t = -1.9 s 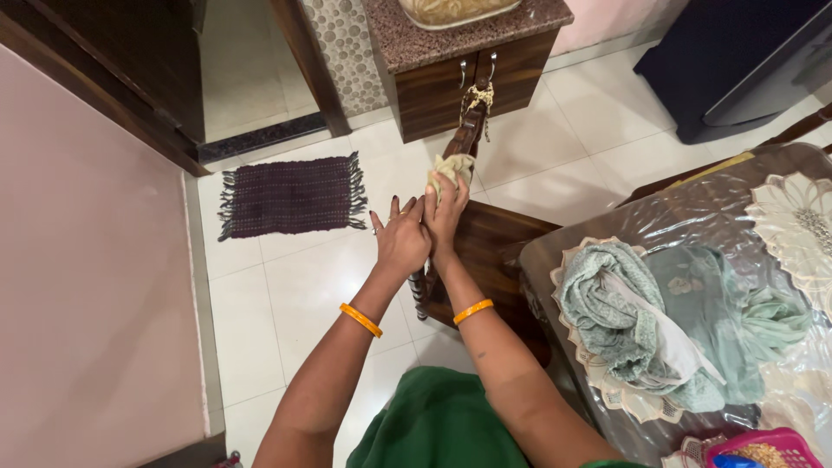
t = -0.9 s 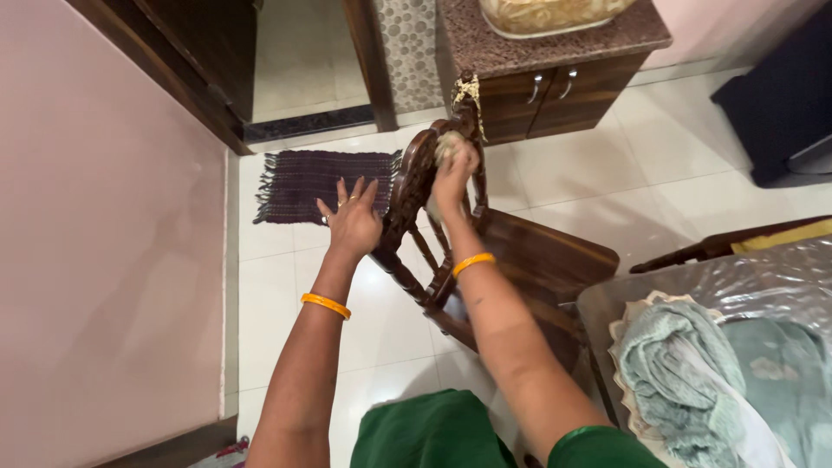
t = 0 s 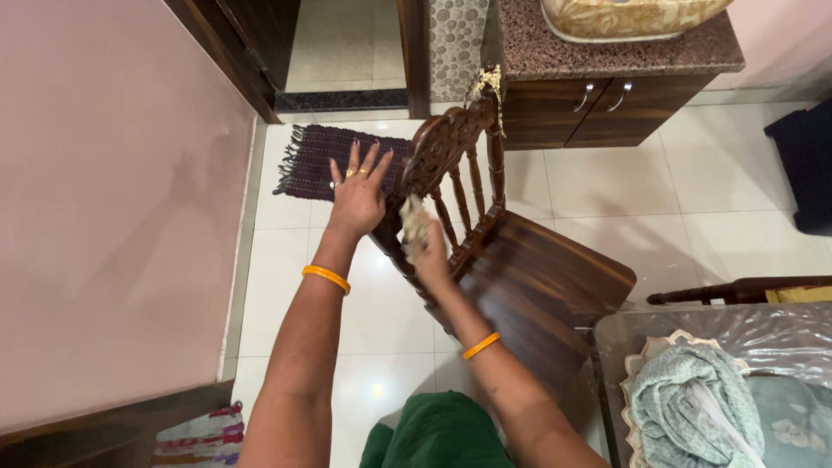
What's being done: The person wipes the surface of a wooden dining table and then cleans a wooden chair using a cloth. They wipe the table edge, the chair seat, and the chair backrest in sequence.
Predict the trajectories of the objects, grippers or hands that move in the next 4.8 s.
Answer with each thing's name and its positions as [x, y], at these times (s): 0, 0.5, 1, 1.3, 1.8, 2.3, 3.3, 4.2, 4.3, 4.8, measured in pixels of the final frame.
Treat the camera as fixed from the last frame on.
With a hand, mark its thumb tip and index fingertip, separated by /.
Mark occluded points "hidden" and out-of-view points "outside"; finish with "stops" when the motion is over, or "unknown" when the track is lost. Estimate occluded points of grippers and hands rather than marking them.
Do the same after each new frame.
beige cleaning cloth: [413, 224] [437, 160] [411, 224] [401, 262] [426, 213] [457, 240] [466, 128] [489, 161] [476, 193] [487, 100]
left hand: [376, 192]/[389, 152] [377, 197]/[393, 157] [370, 194]/[386, 154] [369, 199]/[388, 156] [369, 199]/[389, 161] [371, 199]/[392, 163] [373, 206]/[396, 169] stops
right hand: [414, 243]/[419, 215] [417, 182]/[428, 167] [410, 231]/[416, 219] [399, 265]/[412, 250] [416, 234]/[431, 218] [456, 247]/[470, 234] [444, 166]/[463, 145] [473, 170]/[488, 157] [471, 202]/[479, 188] [468, 139]/[483, 115]

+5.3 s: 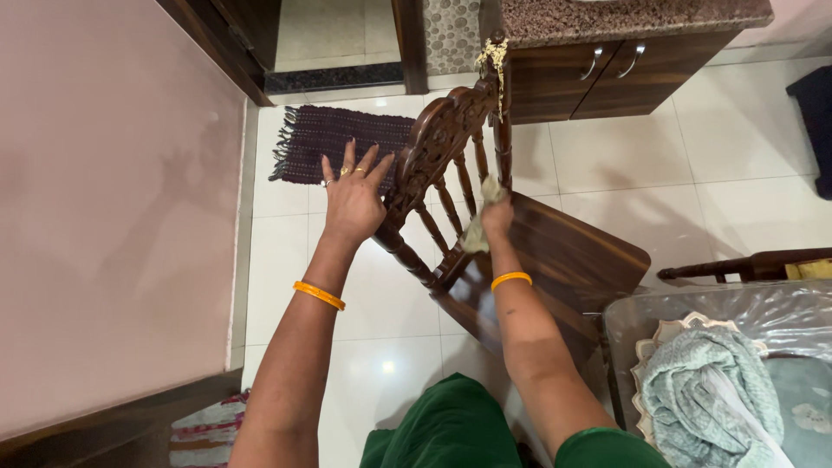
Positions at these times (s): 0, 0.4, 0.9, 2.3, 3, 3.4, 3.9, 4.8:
beige cleaning cloth: [485, 211] [492, 151] [465, 190] [546, 266] [619, 385] outside outside outside
carved wooden chair with gold ribbon: [487, 231] [488, 233] [503, 240] [560, 263] [534, 266] [534, 266] [534, 266] hidden
left hand: [370, 197]/[391, 156] [374, 198]/[393, 158] [405, 214]/[422, 176] [519, 293]/[526, 250] [560, 400]/[614, 345] outside outside outside
right hand: [491, 200]/[504, 183] [449, 203]/[458, 175] [453, 203]/[464, 172] [513, 293]/[520, 279] [630, 386]/[631, 363] outside outside outside

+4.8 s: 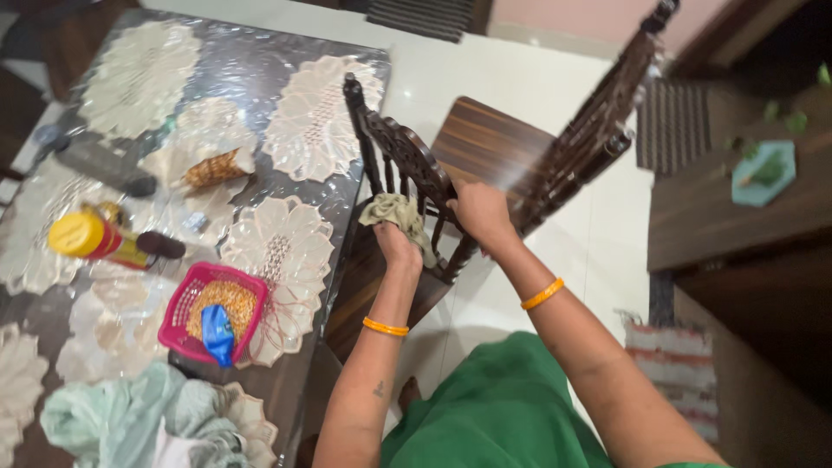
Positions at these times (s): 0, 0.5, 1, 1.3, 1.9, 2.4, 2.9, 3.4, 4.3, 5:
beige cleaning cloth: [395, 216] [369, 207] [434, 105] [476, 170] [464, 175] [412, 105] [399, 84] [393, 161] [419, 181] [412, 224]
carved wooden chair with red ribbon: [403, 221] [422, 224] [426, 205] [424, 204] [420, 209] [423, 210] [425, 215] [423, 214] [414, 211] [406, 218]
left hand: [388, 207]/[391, 201] [364, 196]/[366, 190] [442, 111]/[429, 97] [481, 187]/[466, 157] [462, 195]/[462, 167] [419, 118]/[410, 102] [403, 97]/[400, 78] [399, 170]/[388, 154] [428, 192]/[410, 178] [418, 234]/[418, 219]
right hand: [448, 203]/[458, 186] [487, 174]/[491, 164] [494, 167]/[497, 156] [492, 166]/[497, 155] [485, 172]/[489, 165] [482, 174]/[488, 167] [481, 174]/[486, 168] [478, 176]/[485, 170] [476, 176]/[485, 170] [460, 189]/[468, 187]

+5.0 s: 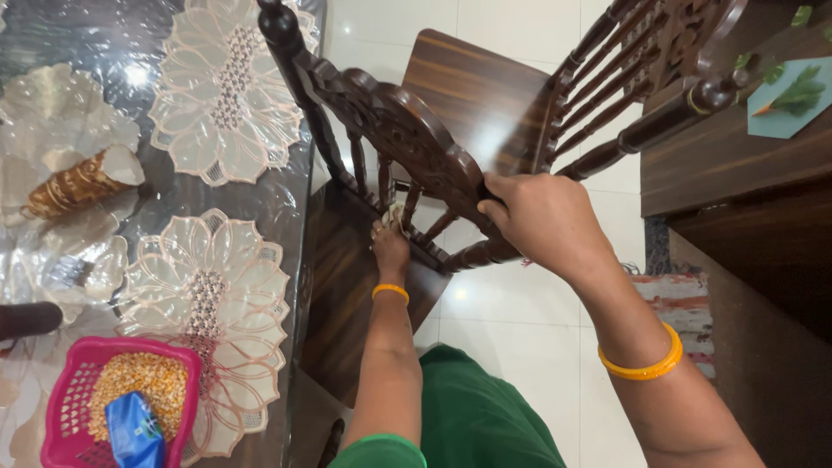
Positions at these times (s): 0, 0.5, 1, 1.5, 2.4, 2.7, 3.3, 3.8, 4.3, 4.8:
beige cleaning cloth: [391, 218] [427, 243] [462, 291] [600, 255] [690, 49] [705, 20] [771, 15] outside outside outside
carved wooden chair with red ribbon: [383, 214] [381, 224] [385, 227] [358, 216] stops
carved wooden chair: [546, 104] [546, 104] [546, 104] [546, 104] [577, 112] [585, 99] [605, 97] [641, 107] [657, 103] [675, 101]
left hand: [401, 230]/[398, 211] [426, 252]/[411, 230] [452, 300]/[447, 269] [593, 277]/[588, 223] [693, 61]/[670, 41] [725, 44]/[702, 10] [821, 63]/outside outside outside [829, 135]/outside
right hand: [484, 206]/[494, 197] [474, 222]/[482, 207] [470, 224]/[476, 207] [645, 110]/[636, 87] [733, 86]/[749, 54] [779, 12]/outside outside outside outside outside

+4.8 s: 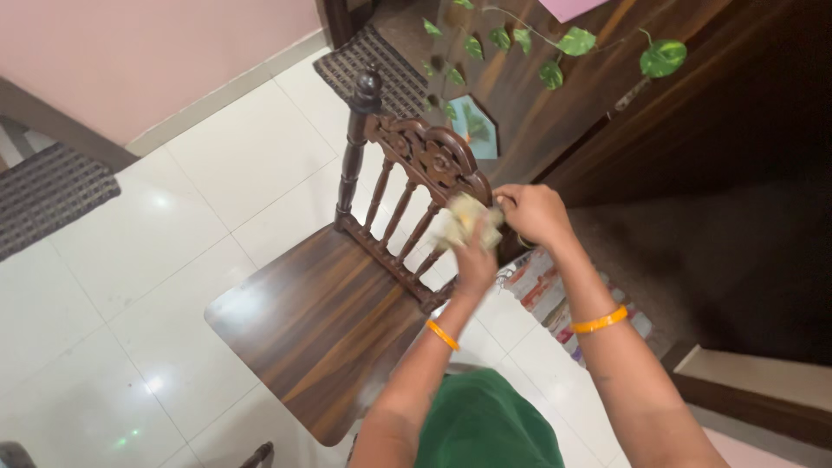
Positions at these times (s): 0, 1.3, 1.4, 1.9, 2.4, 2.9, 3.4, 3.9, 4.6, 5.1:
beige cleaning cloth: [467, 222] [479, 152] [508, 192] [500, 184] [424, 138] [388, 124] [401, 179] [387, 242] [363, 224] [353, 130]
carved wooden chair: [377, 260] [389, 240] [388, 240] [390, 240] [388, 239] [386, 235] [382, 237] [377, 241] [386, 242] [389, 238]
left hand: [484, 240]/[477, 212] [482, 179]/[492, 153] [500, 207]/[522, 188] [507, 209]/[515, 188] [443, 155]/[429, 129] [417, 148]/[396, 125] [417, 186]/[395, 165] [399, 244]/[383, 230] [370, 238]/[364, 218] [372, 164]/[366, 127]
right hand: [498, 199]/[495, 192] [523, 201]/[525, 196] [525, 208]/[526, 202] [526, 207]/[524, 202] [525, 207]/[521, 205] [524, 204]/[520, 203] [532, 204]/[526, 203] [532, 205]/[527, 203] [536, 204]/[530, 209] [532, 202]/[529, 210]

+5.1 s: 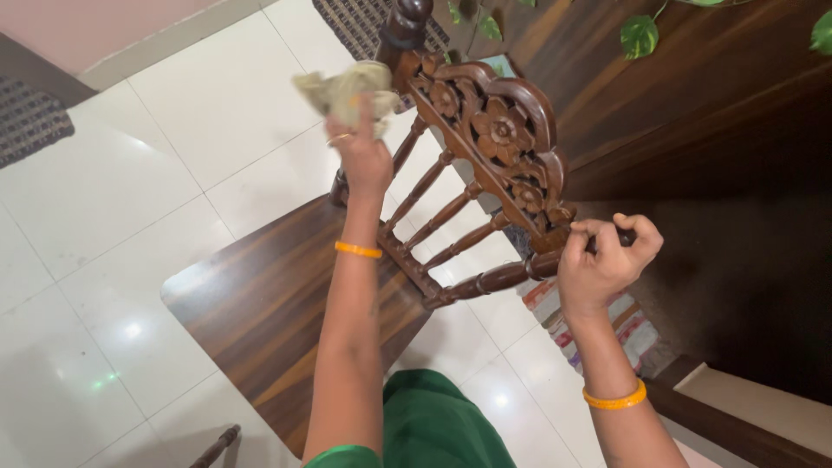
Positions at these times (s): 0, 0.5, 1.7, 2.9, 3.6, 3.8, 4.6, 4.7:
beige cleaning cloth: [348, 95] [345, 218] [383, 263] [407, 274] [474, 253] [437, 272] [492, 278] [469, 290]
carved wooden chair: [383, 241] [377, 246] [387, 255] [387, 268] [390, 267] [389, 269] [398, 276] [398, 277]
left hand: [370, 143]/[366, 93] [362, 223]/[356, 200] [402, 253]/[394, 249] [418, 300]/[412, 272] [470, 269]/[461, 240] [437, 287]/[424, 271] [503, 306]/[481, 272] [475, 306]/[463, 284]

